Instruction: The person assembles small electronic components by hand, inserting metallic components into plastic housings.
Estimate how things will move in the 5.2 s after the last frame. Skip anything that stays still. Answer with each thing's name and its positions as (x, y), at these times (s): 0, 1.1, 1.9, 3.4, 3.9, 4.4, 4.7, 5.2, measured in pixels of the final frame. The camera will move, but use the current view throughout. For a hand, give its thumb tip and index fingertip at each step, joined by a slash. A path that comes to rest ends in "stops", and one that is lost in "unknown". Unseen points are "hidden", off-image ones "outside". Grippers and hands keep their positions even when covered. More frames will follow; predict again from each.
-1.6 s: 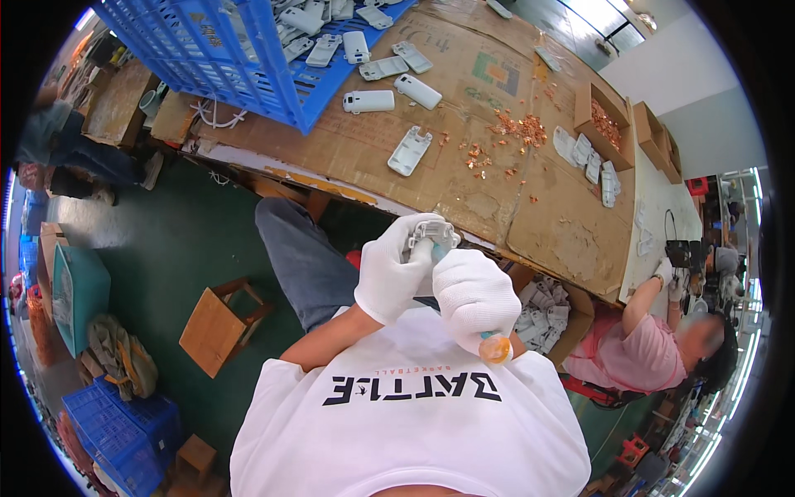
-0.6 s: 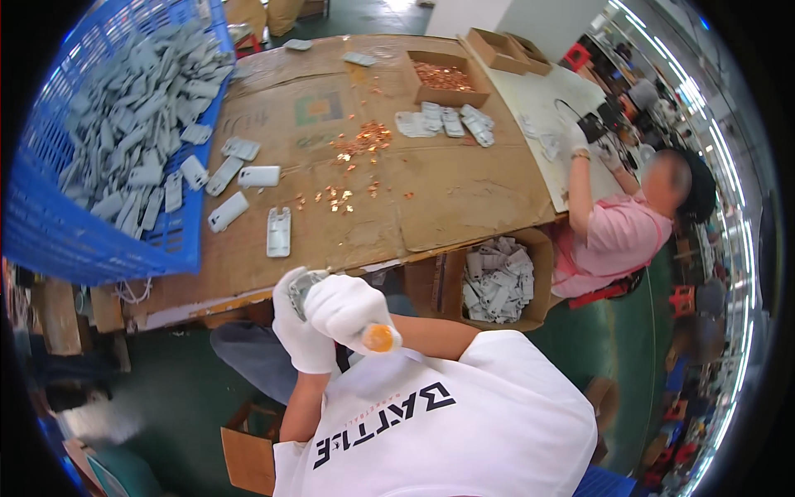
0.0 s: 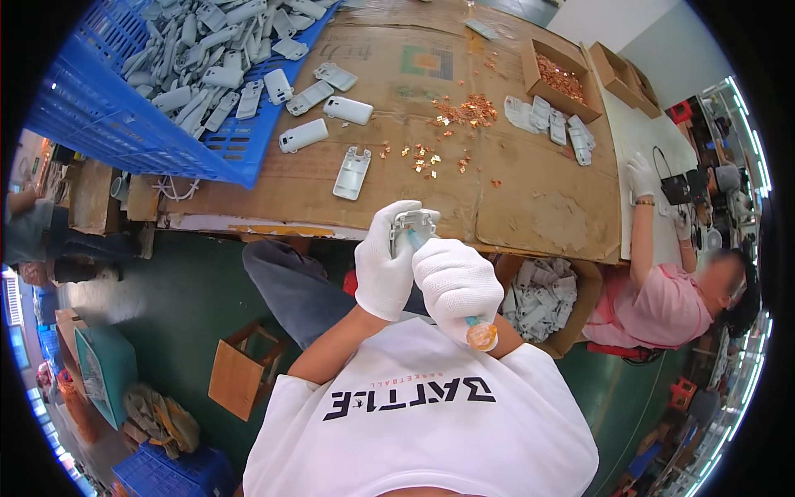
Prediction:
teal pen-shaped tool: (416, 241) (601, 176) (464, 163) (456, 214) (462, 224) (465, 227) (482, 196) (473, 194)
white plastic housing: (412, 231) (611, 166) (611, 168) hidden hidden hidden hidden hidden
notched white plastic housing: (352, 173) (352, 173) (362, 195) (354, 150) stops
white plastic housing: (348, 109) (348, 109) (348, 109) (348, 109) (379, 124) (418, 145) (445, 161) (447, 196)
left hand: (418, 235)/(410, 206) (349, 175)/(333, 153) (358, 203)/(355, 166) (351, 131)/(335, 123) (363, 106)/(344, 88) (338, 79)/(324, 58) (442, 173)/(447, 140) (444, 209)/(447, 181)
right hand: (447, 299)/(452, 307) (594, 174)/(601, 169) (467, 169)/(467, 162) (444, 214)/(446, 205) (450, 226)/(450, 215) (456, 223)/(457, 213) (470, 190)/(474, 174) (450, 195)/(468, 185)

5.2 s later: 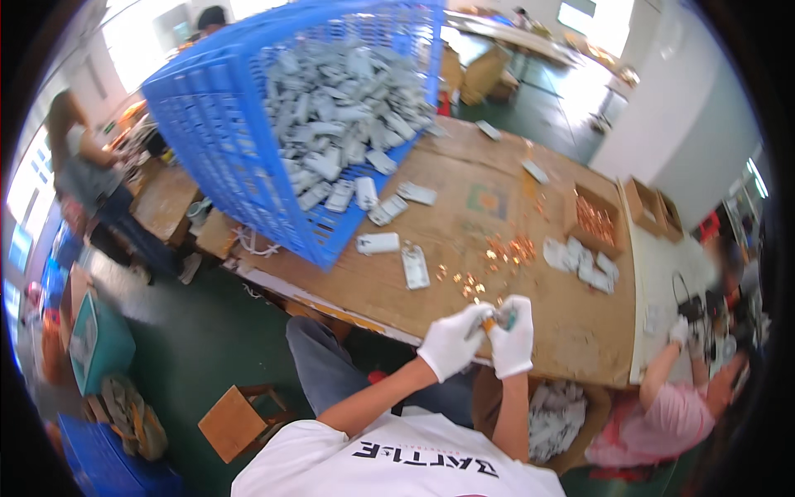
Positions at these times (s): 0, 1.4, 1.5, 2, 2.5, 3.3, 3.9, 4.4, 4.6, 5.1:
teal pen-shaped tool: (507, 321) (459, 382) (460, 382) (460, 378) (454, 376) (451, 363) (585, 330) (546, 283) (533, 280) (536, 286)
white plastic housing: (487, 319) (454, 367) (456, 367) (456, 366) (455, 364) (460, 316) (598, 315) (634, 318) stops
white plastic housing: (388, 210) (388, 210) (388, 210) (388, 210) (388, 210) (388, 210) (388, 210) (399, 208) (416, 222) (417, 229)
left hand: (482, 330)/(489, 308) (443, 370)/(458, 348) (443, 370)/(458, 347) (448, 369)/(461, 348) (445, 368)/(458, 344) (458, 307)/(459, 291) (460, 243)/(459, 229) (389, 214)/(394, 208) (401, 224)/(408, 222) (412, 222)/(400, 205)
right hand: (489, 319)/(505, 313) (465, 439)/(464, 442) (466, 439)/(465, 443) (474, 439)/(469, 438) (474, 439)/(469, 436) (455, 360)/(460, 340) (589, 329)/(594, 322) (545, 286)/(545, 277) (532, 281)/(530, 274) (525, 280)/(527, 276)

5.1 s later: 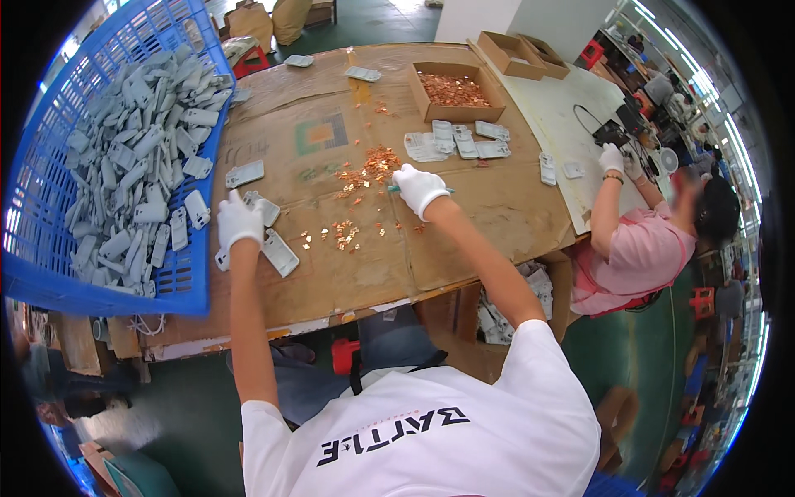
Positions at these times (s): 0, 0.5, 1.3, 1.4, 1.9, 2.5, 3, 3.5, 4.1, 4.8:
teal pen-shaped tool: (416, 189) (346, 231) (384, 302) (386, 313) (391, 341) (397, 321) (405, 293) (392, 209) (404, 209) (404, 209)
white plastic housing: (263, 209) (323, 224) (355, 323) (357, 334) (369, 344) (363, 322) (354, 313) (346, 292) (367, 273) (380, 280)
left hand: (255, 205)/(235, 197) (332, 218)/(324, 196) (359, 322)/(347, 303) (361, 332)/(350, 314) (371, 341)/(368, 331) (362, 308)/(360, 300) (346, 299)/(343, 292) (341, 281)/(340, 272) (364, 272)/(362, 263) (385, 284)/(373, 262)
right hand: (400, 189)/(400, 184) (346, 224)/(335, 213) (363, 310)/(365, 297) (368, 319)/(367, 307) (389, 334)/(381, 327) (388, 321)/(379, 303) (389, 288)/(382, 268) (371, 229)/(371, 208) (377, 271)/(376, 263) (402, 279)/(385, 266)

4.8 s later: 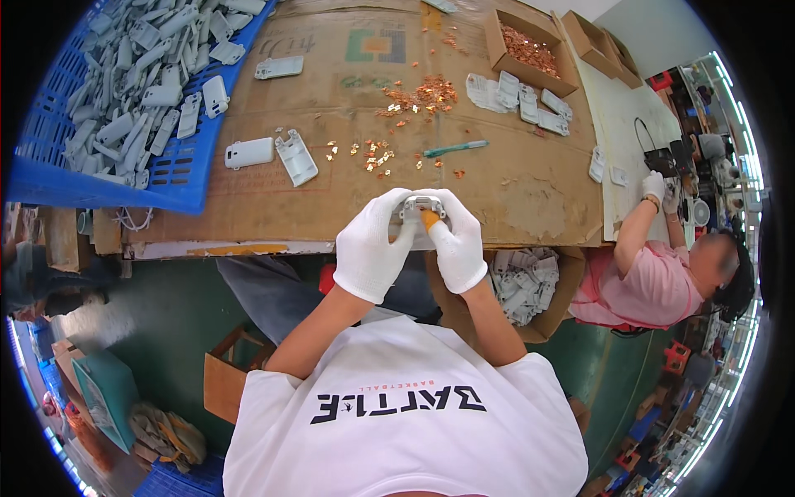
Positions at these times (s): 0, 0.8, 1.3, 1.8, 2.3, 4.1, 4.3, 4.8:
white plastic housing: (420, 215) (576, 153) (583, 157) stops
white plastic housing: (248, 153) hidden hidden (262, 168) (348, 187) (409, 214) (415, 212) (531, 154)
left hand: (413, 220)/(408, 192) (276, 142)/(265, 126) (250, 148)/(236, 147) (276, 178)/(262, 146) (360, 191)/(347, 165) (404, 212)/(398, 207) (407, 214)/(403, 204) (361, 118)/(358, 88)
right hand: (432, 220)/(419, 201) (584, 151)/(594, 144) (417, 165)/(407, 155) (401, 151)/(397, 145) (367, 187)/(362, 176) (425, 220)/(415, 198) (424, 215)/(420, 203) (537, 148)/(535, 141)

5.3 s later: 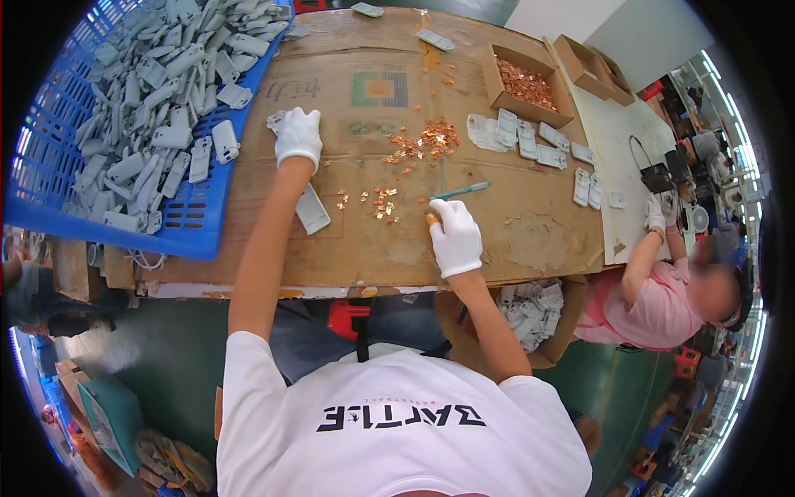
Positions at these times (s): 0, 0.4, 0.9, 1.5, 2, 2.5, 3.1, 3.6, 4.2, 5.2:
white plastic housing: (281, 121) (279, 134) (277, 151) (393, 250) (377, 244) (398, 271) (392, 291) (402, 276) (411, 257) (585, 179)
white plastic housing: (225, 140) (225, 140) (231, 144) (266, 148) (266, 148) (266, 148) (266, 148) (266, 148) (266, 148) (268, 134)
left hand: (312, 127)/(313, 118) (291, 139)/(271, 122) (278, 142)/(268, 128) (396, 254)/(395, 223) (378, 254)/(378, 233) (398, 277)/(388, 254) (384, 271)/(380, 265) (399, 260)/(396, 258) (409, 267)/(402, 234) (272, 151)/(281, 135)
right hand: (434, 218)/(436, 206) (424, 215)/(421, 210) (425, 220)/(418, 214) (414, 251)/(410, 241) (390, 250)/(385, 237) (400, 259)/(400, 255) (403, 282)/(393, 265) (416, 276)/(410, 255) (419, 272)/(411, 251) (588, 171)/(588, 163)

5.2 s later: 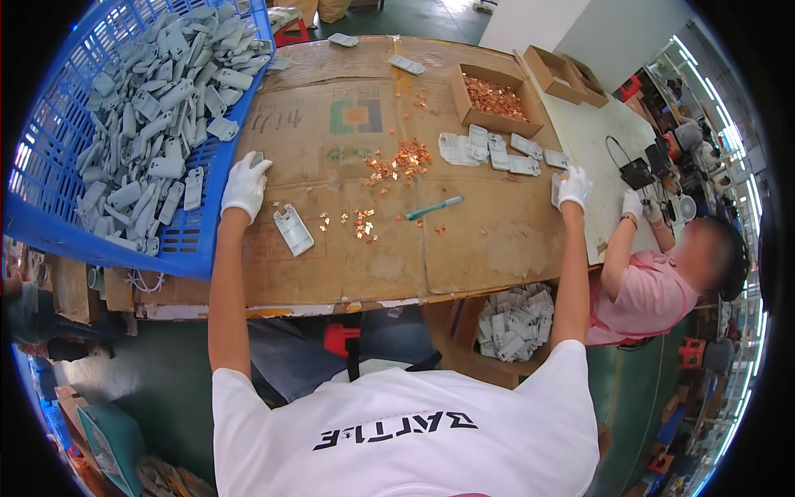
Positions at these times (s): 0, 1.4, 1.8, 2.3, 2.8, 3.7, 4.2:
white plastic housing: (255, 162) (339, 252) (356, 273) (384, 327) (391, 354) (556, 191) (557, 196)
left hand: (260, 178)/(268, 162) (356, 243)/(345, 215) (367, 269)/(358, 245) (392, 332)/(383, 309) (392, 350)/(392, 341) (219, 190)/(201, 175) (204, 191)/(196, 189)
right hand: (565, 174)/(565, 166) (368, 240)/(362, 230) (372, 252)/(367, 241) (400, 320)/(392, 310) (404, 357)/(397, 341) (560, 187)/(564, 174) (386, 239)/(387, 226)

